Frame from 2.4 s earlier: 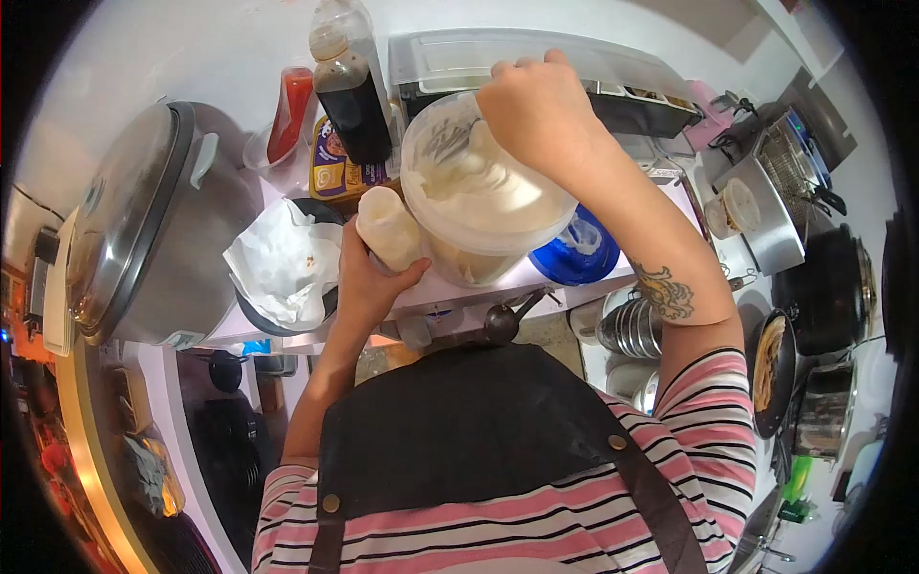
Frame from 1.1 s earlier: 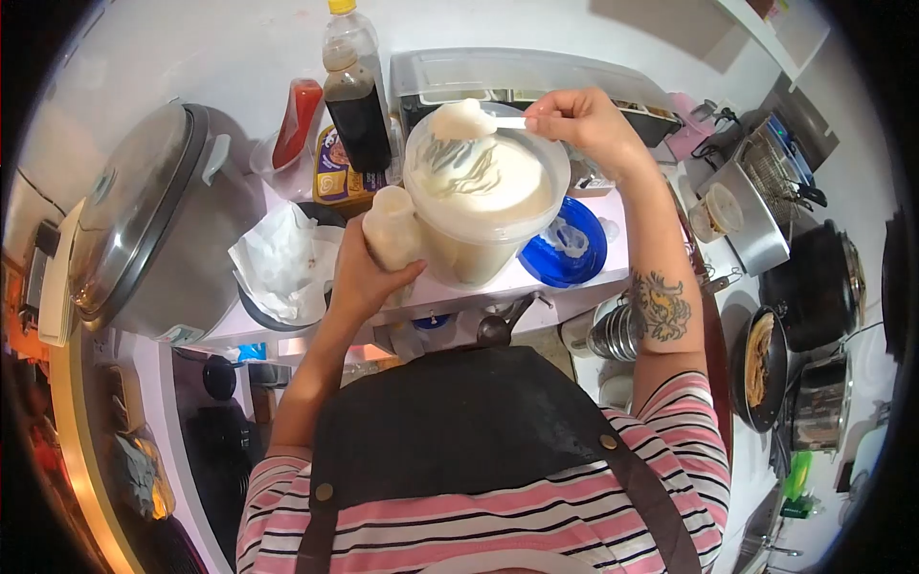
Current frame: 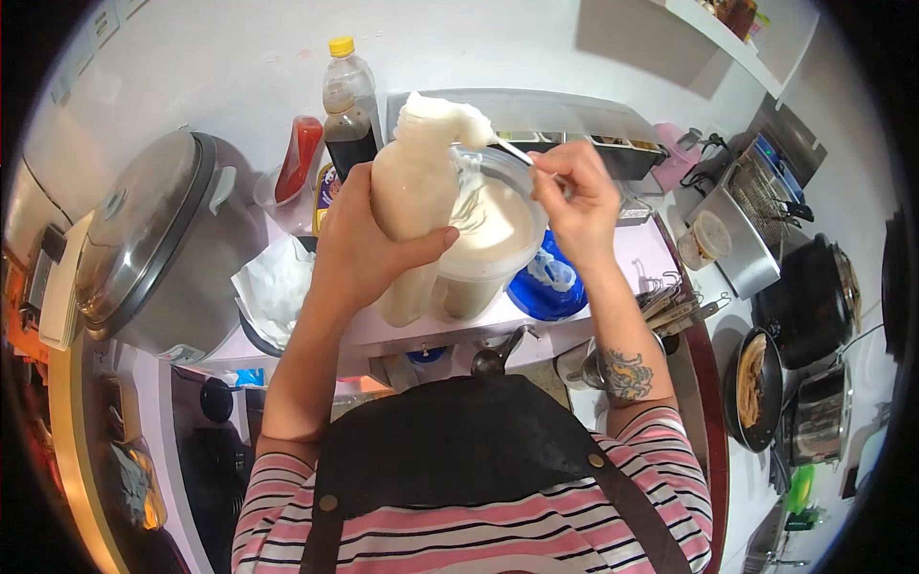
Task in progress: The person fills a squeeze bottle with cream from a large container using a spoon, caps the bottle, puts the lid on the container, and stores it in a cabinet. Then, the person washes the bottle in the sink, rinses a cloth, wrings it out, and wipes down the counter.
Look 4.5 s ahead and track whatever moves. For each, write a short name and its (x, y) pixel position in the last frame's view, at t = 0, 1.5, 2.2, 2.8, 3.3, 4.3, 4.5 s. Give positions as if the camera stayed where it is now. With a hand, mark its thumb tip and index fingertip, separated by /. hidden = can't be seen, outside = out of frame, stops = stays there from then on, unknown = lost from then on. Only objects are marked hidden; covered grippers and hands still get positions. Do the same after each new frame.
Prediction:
translucent squeeze bottle of cream: (414, 204) (399, 214) (392, 203) (377, 273) (369, 271) stops
white plastic spoon: (497, 141) (488, 123) (501, 150) (485, 163) (481, 168) (475, 183) (441, 210)
left hand: (447, 235)/(396, 179) (407, 268)/(399, 185) (414, 234)/(376, 172) (407, 298)/(368, 250) (399, 299)/(356, 247) (406, 298)/(365, 248) (403, 294)/(363, 250)
right hand: (535, 170)/(534, 162) (539, 123)/(522, 113) (556, 160)/(543, 156) (522, 177)/(513, 171) (519, 178)/(512, 170) (499, 170)/(498, 164) (469, 188)/(463, 184)

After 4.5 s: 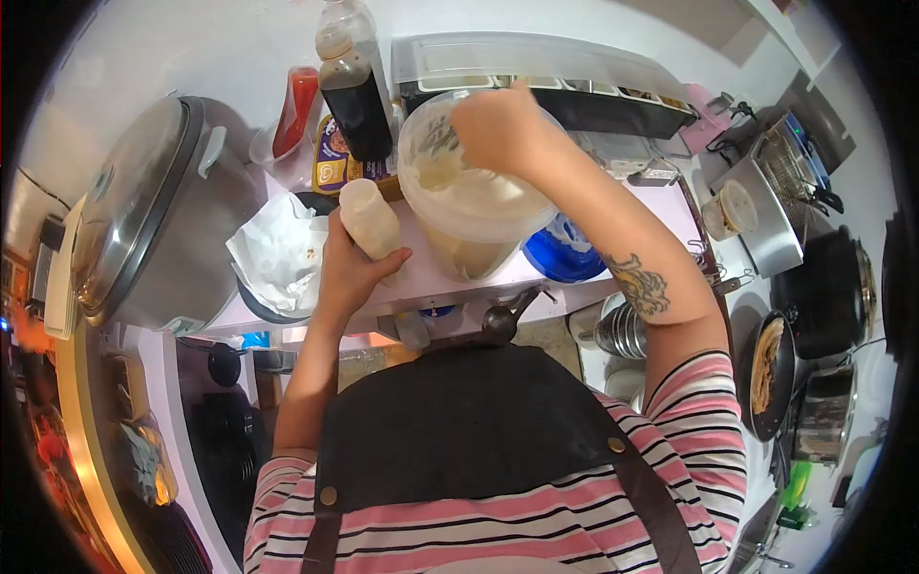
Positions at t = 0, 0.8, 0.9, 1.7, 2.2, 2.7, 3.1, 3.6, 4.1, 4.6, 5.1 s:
translucent squeeze bottle of cream: (370, 225) (380, 196) (391, 186) (390, 180) (378, 176) (375, 186) (380, 199) (370, 224) stops
white plastic spoon: (451, 161) (482, 96) (484, 89) (511, 53) (507, 80) (513, 60) (487, 63) (484, 121) stops
left hand: (407, 253)/(364, 205) (413, 233)/(375, 161) (424, 227)/(385, 148) (418, 225)/(382, 142) (411, 216)/(363, 141) (406, 219)/(353, 150) (406, 239)/(359, 160) (404, 255)/(358, 201) (407, 251)/(358, 202) stops
right hand: (482, 137)/(476, 132) (525, 114)/(516, 109) (521, 108)/(517, 97) (577, 60)/(573, 53) (562, 65)/(553, 54) (565, 60)/(564, 62) (538, 61)/(532, 65) (518, 129)/(516, 119) stops

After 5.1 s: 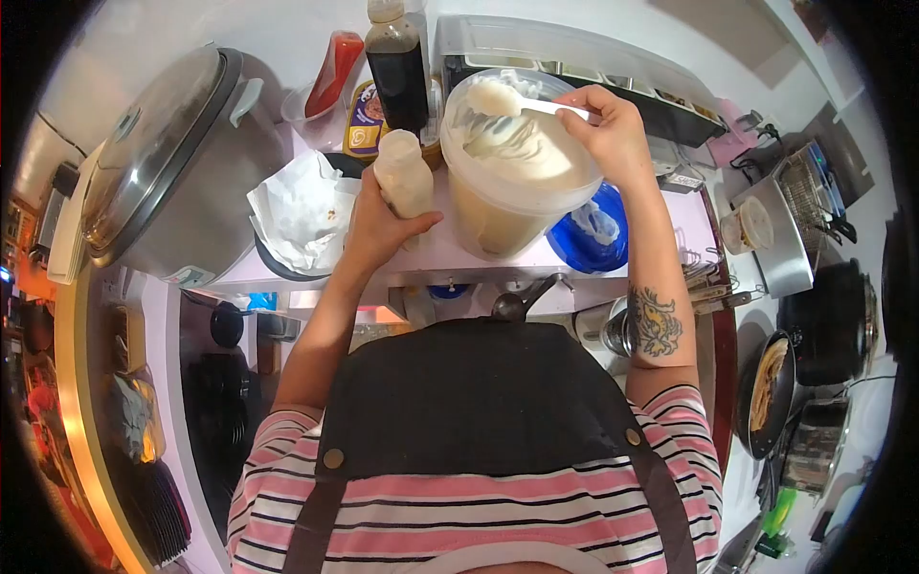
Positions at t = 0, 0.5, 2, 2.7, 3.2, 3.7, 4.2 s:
translucent squeeze bottle of cream: (405, 181) (412, 192) (479, 127) (385, 172) (410, 198) (373, 208) (365, 232)
white plastic spoon: (524, 103) (527, 103) (552, 66) (574, 64) (552, 105) (541, 113) (438, 163)
left hand: (438, 212)/(395, 162) (447, 222)/(395, 175) (522, 195)/(452, 85) (428, 222)/(391, 145) (432, 238)/(400, 177) (395, 254)/(383, 175) (367, 299)/(392, 184)
right hand: (561, 115)/(557, 103) (562, 114)/(559, 104) (572, 109)/(578, 97) (607, 98)/(607, 85) (589, 130)/(591, 117) (570, 160)/(567, 143) (494, 196)/(490, 178)

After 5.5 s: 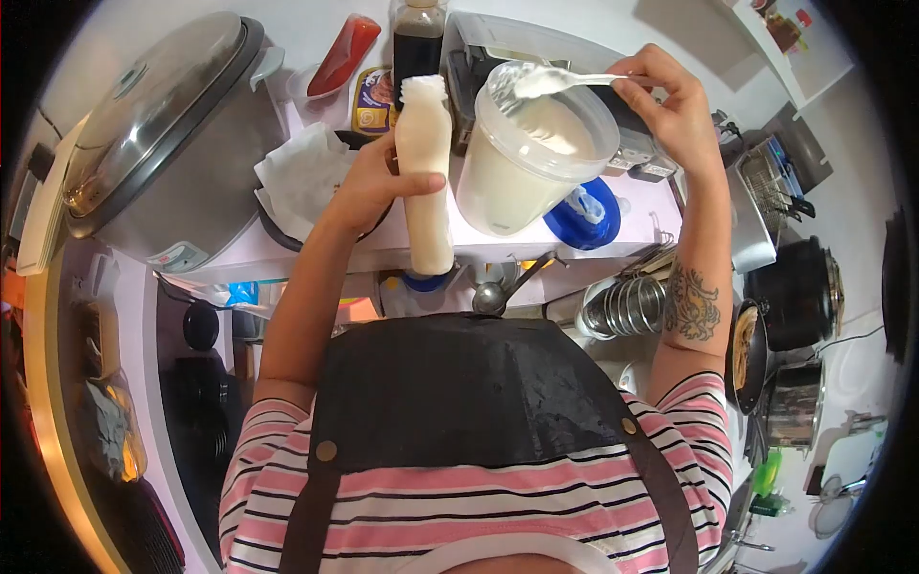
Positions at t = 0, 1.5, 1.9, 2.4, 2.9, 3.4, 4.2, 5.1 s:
translucent squeeze bottle of cream: (425, 172) (433, 171) (439, 170) (416, 160) (424, 185) (446, 176) (451, 131) (521, 109)
white plastic spoon: (572, 79) (546, 100) (543, 99) (544, 96) (566, 85) (581, 80) (548, 96) (596, 80)
left hand: (442, 186)/(437, 142) (472, 212)/(434, 172) (477, 201)/(437, 162) (457, 194)/(428, 162) (466, 219)/(419, 173) (475, 206)/(429, 147) (482, 168)/(444, 94) (557, 142)/(512, 68)
right hand: (620, 84)/(615, 76) (575, 103)/(571, 98) (574, 102)/(572, 98) (574, 102)/(574, 92) (586, 73)/(584, 70) (606, 69)/(604, 69) (586, 103)/(580, 103) (628, 120)/(632, 109)

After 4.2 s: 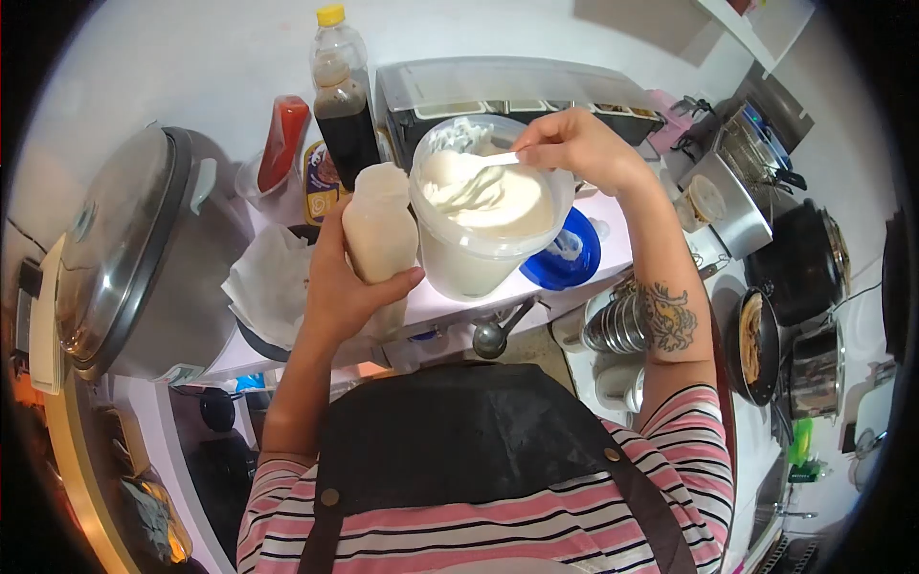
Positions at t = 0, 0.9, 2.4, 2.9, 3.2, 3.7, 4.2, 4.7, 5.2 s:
translucent squeeze bottle of cream: (381, 241) (437, 215) (417, 185) (409, 174) (440, 181) (439, 187) (429, 223) (402, 194) (411, 194)
white plastic spoon: (481, 162) (525, 141) (540, 135) (544, 93) (507, 103) (504, 112) (546, 102) (538, 141) (508, 105)
left hand: (419, 275)/(365, 198) (484, 247)/(421, 161) (439, 219)/(397, 142) (427, 202)/(383, 128) (475, 213)/(412, 129) (487, 213)/(414, 131) (429, 266)/(432, 160) (422, 240)/(399, 141) (436, 251)/(404, 143)
right hand: (525, 160)/(519, 159) (573, 177)/(574, 165) (586, 149)/(579, 142) (589, 135)/(586, 124) (543, 152)/(539, 138) (546, 174)/(549, 154) (610, 119)/(604, 109) (610, 152)/(598, 140) (568, 136)/(544, 136)

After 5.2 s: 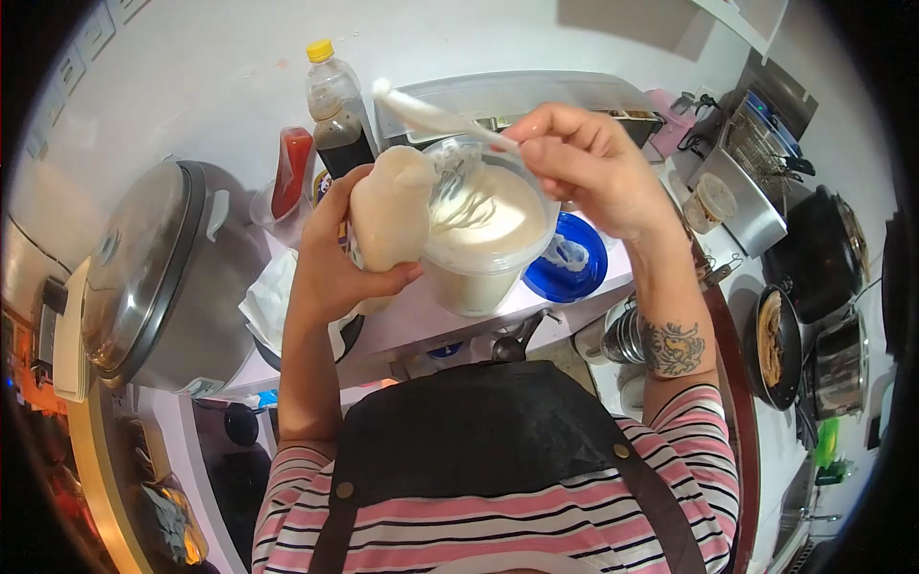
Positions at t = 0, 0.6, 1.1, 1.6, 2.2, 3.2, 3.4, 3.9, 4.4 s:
translucent squeeze bottle of cream: (389, 218) (371, 222) (383, 213) (386, 216) (384, 227) (387, 280) (392, 273) (386, 272) (379, 272)
white plastic spoon: (462, 126) (502, 143) (497, 150) (494, 161) (480, 172) (486, 168) (479, 176) (483, 172) (422, 162)
left hand: (416, 270)/(381, 171) (410, 273)/(374, 177) (423, 241)/(365, 170) (415, 240)/(355, 181) (423, 239)/(366, 184) (413, 302)/(374, 250) (425, 300)/(378, 249) (428, 303)/(377, 251) (421, 328)/(387, 217)
right hand: (522, 148)/(502, 151) (557, 156)/(544, 145) (560, 164)/(557, 155) (584, 169)/(568, 150) (546, 199)/(536, 175) (525, 183)/(520, 170) (519, 186)/(515, 174) (520, 188)/(518, 175) (470, 195)/(468, 185)

